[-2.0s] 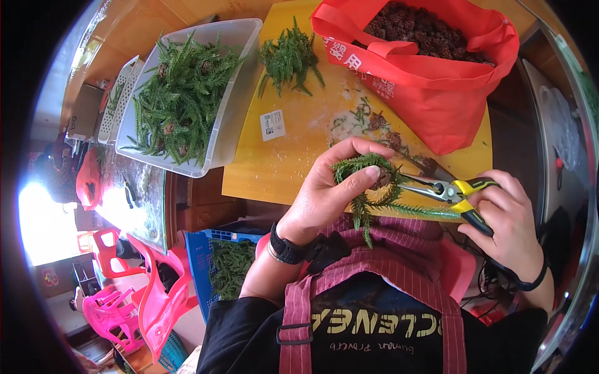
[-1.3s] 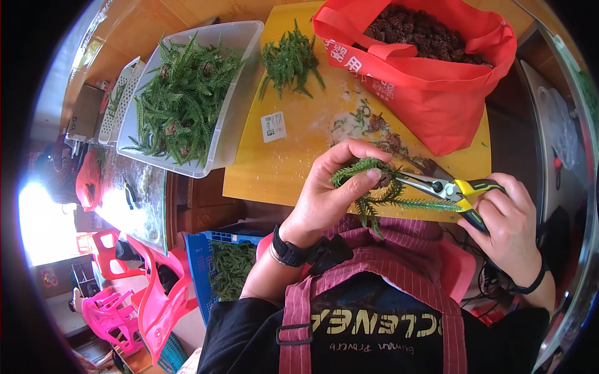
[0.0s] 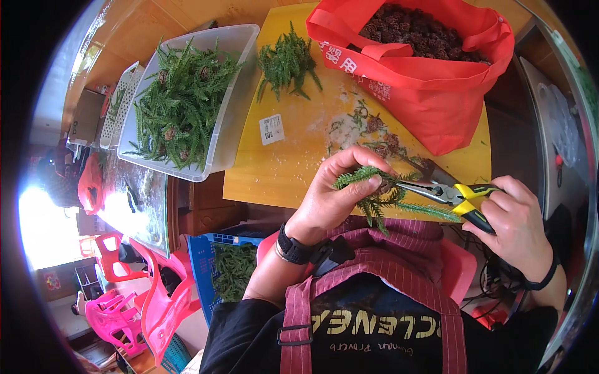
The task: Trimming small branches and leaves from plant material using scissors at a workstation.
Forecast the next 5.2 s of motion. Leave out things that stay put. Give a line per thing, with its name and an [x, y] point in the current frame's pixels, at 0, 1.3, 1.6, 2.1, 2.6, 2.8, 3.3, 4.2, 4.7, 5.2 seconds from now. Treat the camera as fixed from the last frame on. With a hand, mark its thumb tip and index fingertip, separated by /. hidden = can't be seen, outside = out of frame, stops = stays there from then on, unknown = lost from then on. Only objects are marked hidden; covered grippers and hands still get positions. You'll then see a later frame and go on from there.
yellow and black needle-nose pliers: [455, 195] [461, 194] [462, 198] [462, 204] [457, 203] [456, 203] [454, 205] [465, 159] [398, 111] [389, 106]
green fir sprig with pine cone: [382, 190] [383, 192] [384, 196] [384, 206] [380, 207] [379, 207] [377, 207] [374, 168] [362, 161] [356, 158]
left hand: [377, 182]/[381, 170] [380, 181]/[385, 170] [381, 186]/[388, 175] [387, 198]/[389, 189] [382, 198]/[385, 191] [382, 195]/[384, 188] [381, 197]/[381, 188] [356, 157]/[366, 135] [353, 167]/[348, 137] [354, 172]/[341, 137]
right hand: [471, 227]/[487, 211] [488, 217]/[502, 207] [487, 220]/[504, 209] [487, 228]/[505, 212] [481, 232]/[499, 211] [482, 233]/[497, 210] [476, 235]/[493, 213] [464, 213]/[464, 187] [390, 167]/[407, 168] [381, 166]/[397, 164]

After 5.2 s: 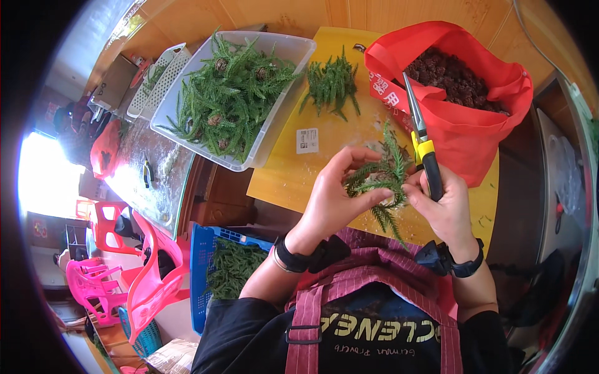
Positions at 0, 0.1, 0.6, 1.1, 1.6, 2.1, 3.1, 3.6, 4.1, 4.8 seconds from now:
yellow and black needle-nose pliers: [423, 140] [420, 141] [422, 146] [450, 169] [469, 195] [479, 212] [480, 206] stops
green fir sprig with pine cone: [386, 180] [385, 180] [386, 179] [218, 73] [194, 50] hidden hidden hidden hidden hidden
small brown pine cone: [400, 179] [400, 179] [400, 179] [400, 179] [400, 179] [400, 179] [400, 179] [400, 179] [404, 181] [411, 185]
left hand: [382, 192]/[376, 159] [380, 189]/[378, 159] [380, 189]/[395, 166] [210, 74]/[202, 58] [178, 39]/[180, 47] [334, 154]/[339, 108] [394, 122]/[393, 117] [437, 152]/[435, 146] [399, 186]/[397, 170] [414, 205]/[410, 174]
right hand: [405, 189]/[420, 190] [404, 190]/[418, 190] [404, 193]/[412, 184] [431, 209]/[429, 199] [459, 234]/[460, 223] [485, 233]/[495, 231] [423, 193]/[426, 186] [424, 182]/[427, 180] [438, 193]/[439, 189] [435, 201]/[431, 180]

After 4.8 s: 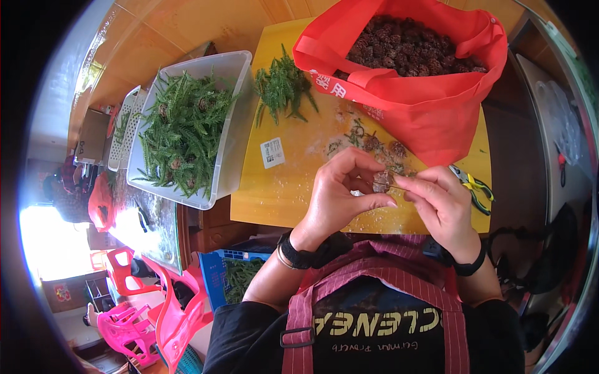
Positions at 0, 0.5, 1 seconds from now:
left hand: [390, 203]/[379, 169] [396, 211]/[380, 181] [394, 208]/[390, 177]
right hand: [413, 193]/[402, 174] [405, 196]/[407, 191] [408, 191]/[413, 181]

